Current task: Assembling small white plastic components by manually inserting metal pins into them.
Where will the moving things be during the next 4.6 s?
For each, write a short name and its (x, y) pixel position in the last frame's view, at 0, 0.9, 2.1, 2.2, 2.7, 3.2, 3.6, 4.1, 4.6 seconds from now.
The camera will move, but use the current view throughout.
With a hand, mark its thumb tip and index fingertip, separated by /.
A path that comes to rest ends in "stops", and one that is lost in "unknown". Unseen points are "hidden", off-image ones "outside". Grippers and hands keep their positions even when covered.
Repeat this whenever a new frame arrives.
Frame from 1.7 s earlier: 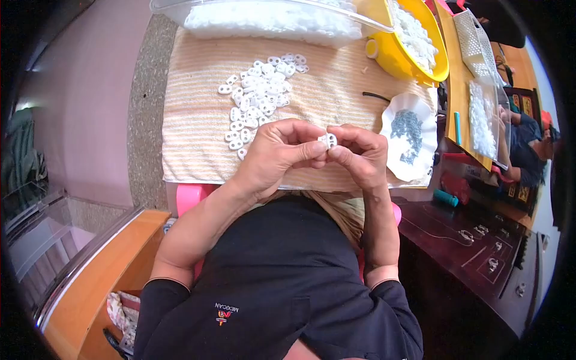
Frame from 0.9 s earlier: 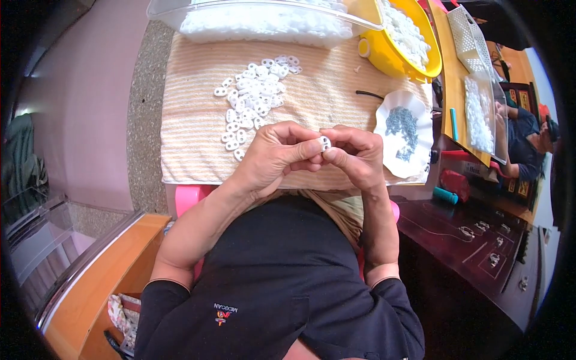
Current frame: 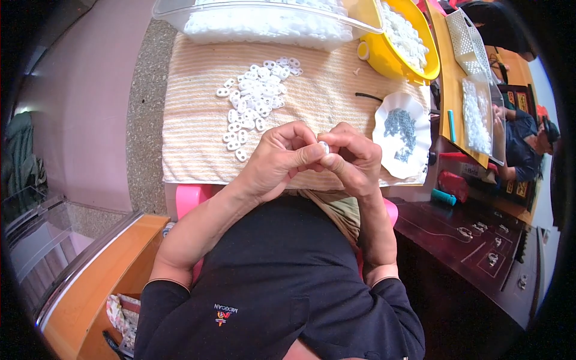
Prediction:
small white plastic insert: (323, 147) (378, 124) hidden hidden hidden hidden hidden hidden hidden
white oval plastic shell: (325, 148) (380, 124) hidden hidden hidden hidden hidden hidden hidden
small white plastic insert: hidden hidden hidden hidden hidden (277, 100) (283, 104) (287, 107) (288, 109)
left hand: (318, 145)/(315, 146) (282, 107)/(285, 109) (236, 83)/(243, 85) (231, 82)/(238, 82) (224, 78)/(235, 81) (235, 81)/(246, 85) (244, 83)/(254, 86) (269, 90)/(269, 91) (283, 101)/(283, 98)
right hand: (321, 157)/(322, 138) (353, 111)/(356, 99) (300, 150)/(299, 141) (299, 144)/(298, 134) (286, 114)/(289, 108) (292, 108)/(290, 102) (297, 110)/(300, 107) (292, 115)/(301, 112) (295, 117)/(303, 118)

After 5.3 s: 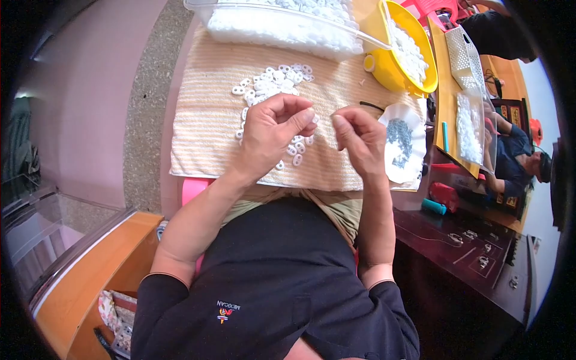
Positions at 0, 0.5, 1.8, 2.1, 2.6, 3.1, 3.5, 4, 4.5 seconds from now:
small white plastic insert: (315, 118) (312, 117) (325, 128) (328, 130) stops
left hand: (311, 115)/(313, 109) (306, 111)/(307, 106) (316, 126)/(321, 123) (319, 130)/(324, 125) (320, 130)/(320, 128) stops
right hand: (336, 118)/(333, 121) (342, 127)/(344, 119) (328, 129)/(333, 125) (333, 132)/(335, 128) (328, 137)/(328, 133) (329, 141)/(330, 137) (329, 142)/(329, 136) (335, 137)/(331, 131) (335, 138)/(332, 133)

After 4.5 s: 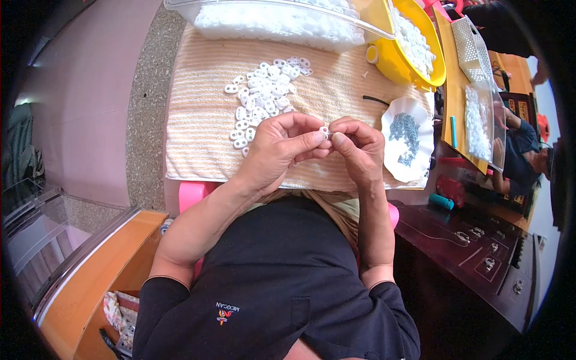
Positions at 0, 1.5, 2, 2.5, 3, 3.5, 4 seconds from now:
small white plastic insert: (324, 131) (321, 129) (321, 129) (321, 127) (268, 88) stops
left hand: (319, 133)/(321, 128) (319, 132)/(320, 128) (321, 134)/(320, 128) (318, 131)/(321, 123) (264, 94)/(263, 83) stops
right hand: (336, 136)/(332, 131) (330, 132)/(326, 133) (330, 133)/(328, 136) (333, 131)/(328, 128) (310, 111)/(308, 103) (291, 110)/(292, 105) (304, 110)/(307, 103)

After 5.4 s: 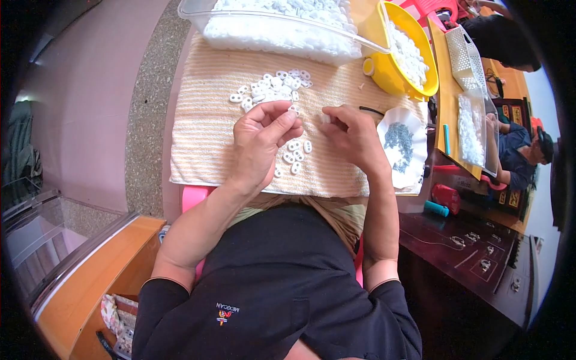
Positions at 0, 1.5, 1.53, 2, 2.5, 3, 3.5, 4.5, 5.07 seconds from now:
small white plastic insert: (292, 110) hidden hidden (312, 135) (314, 137) (313, 136) (313, 136) (316, 137) (318, 139)
white oval plastic shell: (326, 118) (324, 132) (324, 132) (326, 132) (327, 134) (327, 134) (325, 135) stops
right hand: (328, 126)/(327, 112) (326, 140)/(321, 122) (326, 141)/(321, 121) (328, 141)/(323, 122) (329, 142)/(324, 123) (329, 141)/(324, 122) (327, 143)/(322, 124) stops

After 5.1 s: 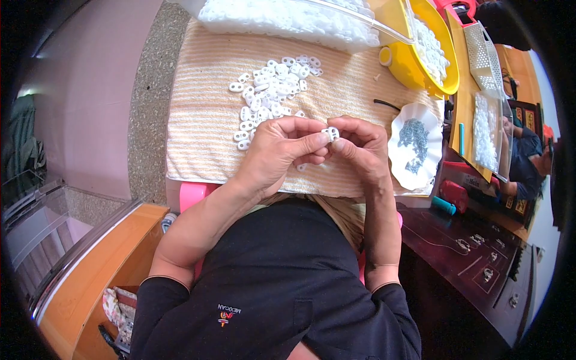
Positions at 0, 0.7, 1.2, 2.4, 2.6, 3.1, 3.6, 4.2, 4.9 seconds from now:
small white plastic insert: hidden hidden hidden hidden hidden hidden hidden (303, 72) (315, 112)
left hand: (322, 135)/(325, 129) (324, 136)/(321, 134) (325, 144)/(324, 145) (331, 142)/(333, 141) (324, 134)/(325, 133) (280, 99)/(286, 99) (279, 99)/(284, 98) (282, 99)/(287, 100) (303, 109)/(311, 108)
right hand: (335, 144)/(330, 122) (337, 147)/(331, 125) (333, 154)/(331, 133) (445, 70)/(449, 63) (378, 99)/(381, 85) (318, 100)/(319, 86) (311, 94)/(314, 92) (311, 80)/(312, 69) (316, 118)/(317, 116)

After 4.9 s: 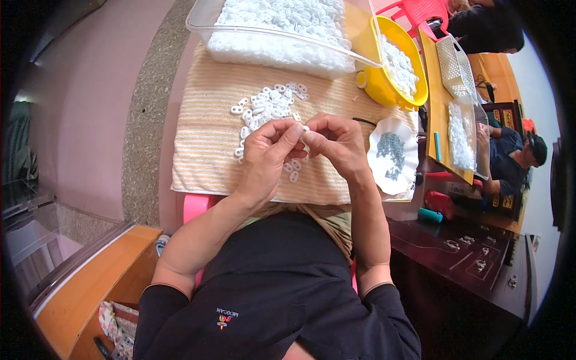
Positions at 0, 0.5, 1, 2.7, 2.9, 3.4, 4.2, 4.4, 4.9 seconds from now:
small white plastic insert: (305, 130) (315, 135) (313, 136) (268, 108) (270, 108) (272, 109) (283, 122) (289, 128) (305, 135)
left hand: (296, 126)/(302, 127) (303, 134)/(310, 135) (302, 135)/(309, 132) (265, 113)/(260, 109) (266, 114)/(261, 110) (270, 114)/(265, 111) (288, 127)/(282, 115) (293, 132)/(288, 124) (301, 138)/(298, 132)
right hand: (306, 135)/(306, 133) (315, 138)/(314, 131) (321, 142)/(319, 141) (311, 122)/(305, 116) (310, 118)/(303, 109) (306, 112)/(303, 105) (387, 165)/(388, 157) (387, 167)/(388, 159) (381, 161)/(382, 157)

